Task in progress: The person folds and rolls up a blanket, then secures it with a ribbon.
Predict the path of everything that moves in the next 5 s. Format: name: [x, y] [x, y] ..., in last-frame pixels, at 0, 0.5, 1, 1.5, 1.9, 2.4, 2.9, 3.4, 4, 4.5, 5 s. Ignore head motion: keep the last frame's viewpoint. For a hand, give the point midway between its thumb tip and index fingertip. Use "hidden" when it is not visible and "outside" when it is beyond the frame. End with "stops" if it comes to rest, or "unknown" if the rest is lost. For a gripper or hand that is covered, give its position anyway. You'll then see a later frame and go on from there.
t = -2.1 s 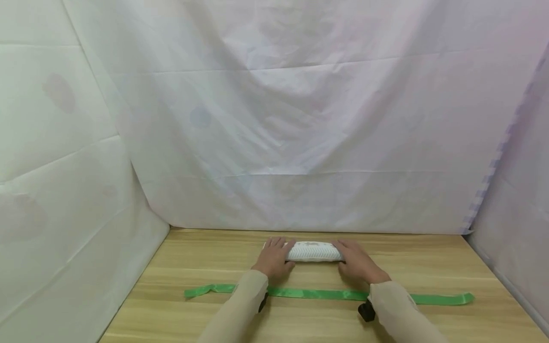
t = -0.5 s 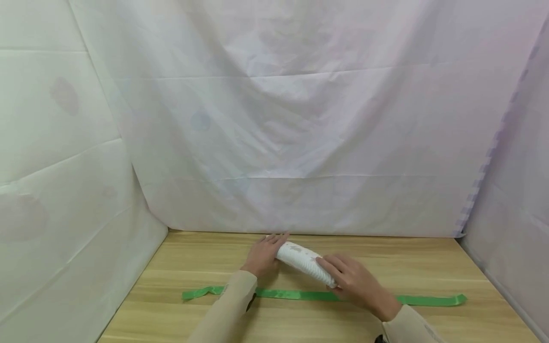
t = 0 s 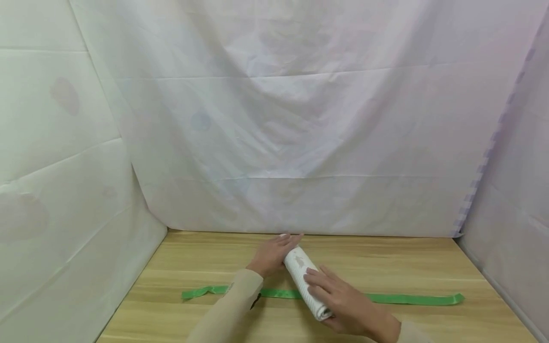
rolled white blanket: [303, 272] [308, 277] [313, 281] [314, 284] [314, 287] stops
left hand: [297, 253] [306, 256] [314, 256] [314, 260] [314, 267] [315, 267] unknown
right hand: [313, 307] [308, 325] [306, 328] [305, 338] [303, 341] outside outside outside [306, 342] [336, 307] [381, 293]

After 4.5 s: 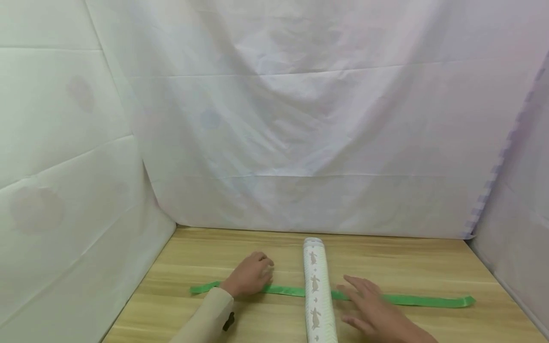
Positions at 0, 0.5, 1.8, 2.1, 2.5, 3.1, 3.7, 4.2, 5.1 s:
green ribbon: [335, 295] [335, 295] [335, 292] [335, 293] [335, 292] [334, 290] [332, 285] [331, 282] [320, 283]
left hand: [273, 273] [251, 283] [241, 281] [241, 280] [240, 277] stops
right hand: [342, 306] [388, 294] [402, 297] [404, 290] [403, 280] [399, 274] [387, 256] [341, 257] [272, 305]

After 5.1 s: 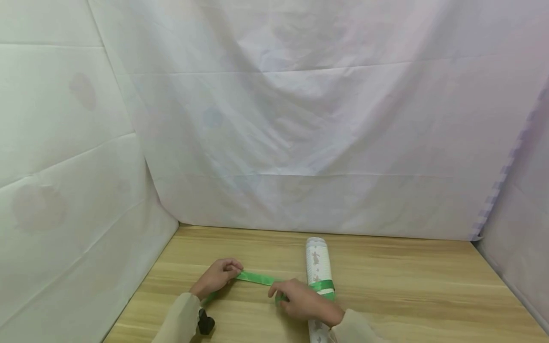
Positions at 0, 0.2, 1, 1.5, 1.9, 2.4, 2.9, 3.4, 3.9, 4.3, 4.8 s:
green ribbon: [323, 285] [321, 285] [321, 286] [295, 295] [304, 289] [315, 287] [319, 287] stops
left hand: [241, 273] [241, 273] [241, 268] [255, 254] [272, 253] [278, 255] [288, 282] [295, 296] [291, 294] stops
right hand: [273, 306] [268, 313] [273, 313] [280, 279] [279, 258] [288, 260] [314, 269] [339, 275] [358, 292] [360, 307] [358, 312]

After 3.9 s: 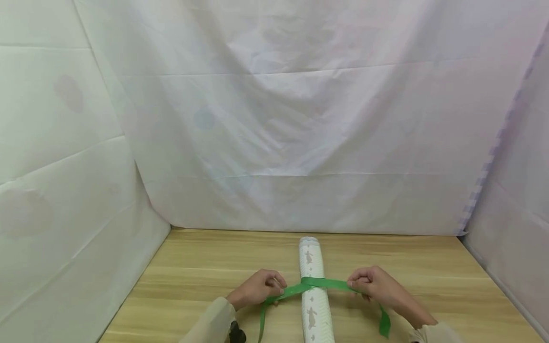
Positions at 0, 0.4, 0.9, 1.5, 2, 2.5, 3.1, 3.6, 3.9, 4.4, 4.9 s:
left hand: [285, 293] [284, 295] [284, 294] [291, 286] [303, 283] [309, 283] [310, 282] [309, 283] [307, 284] [303, 287] [303, 287]
right hand: [350, 288] [352, 303] [351, 308] [350, 308] [336, 294] [321, 283] [318, 289] [320, 292] [319, 286] stops

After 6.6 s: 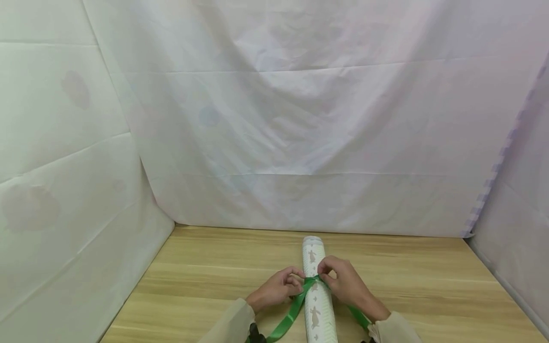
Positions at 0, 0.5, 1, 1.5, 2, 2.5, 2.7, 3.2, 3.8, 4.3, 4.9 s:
left hand: [305, 287] [305, 286] [305, 287] [305, 288] [304, 287] [301, 285] [301, 284] [301, 282] [296, 281] [296, 281] [292, 279]
right hand: [322, 278] [323, 277] [328, 280] [329, 274] [336, 277] [342, 281] [343, 281] [348, 286] [354, 290] [357, 294] [361, 295]

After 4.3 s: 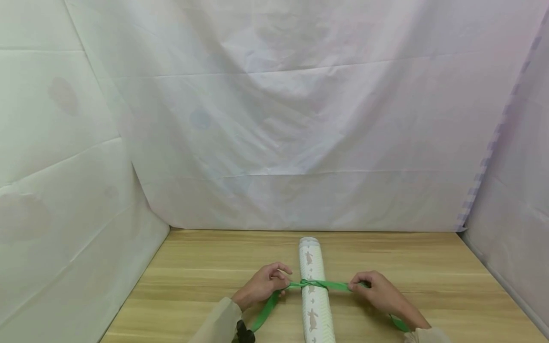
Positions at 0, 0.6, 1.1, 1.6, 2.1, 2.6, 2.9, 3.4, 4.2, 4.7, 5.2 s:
left hand: [291, 281] [287, 279] [286, 279] [287, 280] [292, 284] [297, 285] [300, 285] [300, 279] [301, 279] stops
right hand: [352, 292] [356, 292] [356, 291] [355, 291] [354, 293] [353, 293] [354, 294] [355, 288] [325, 263] [307, 254] [310, 258]

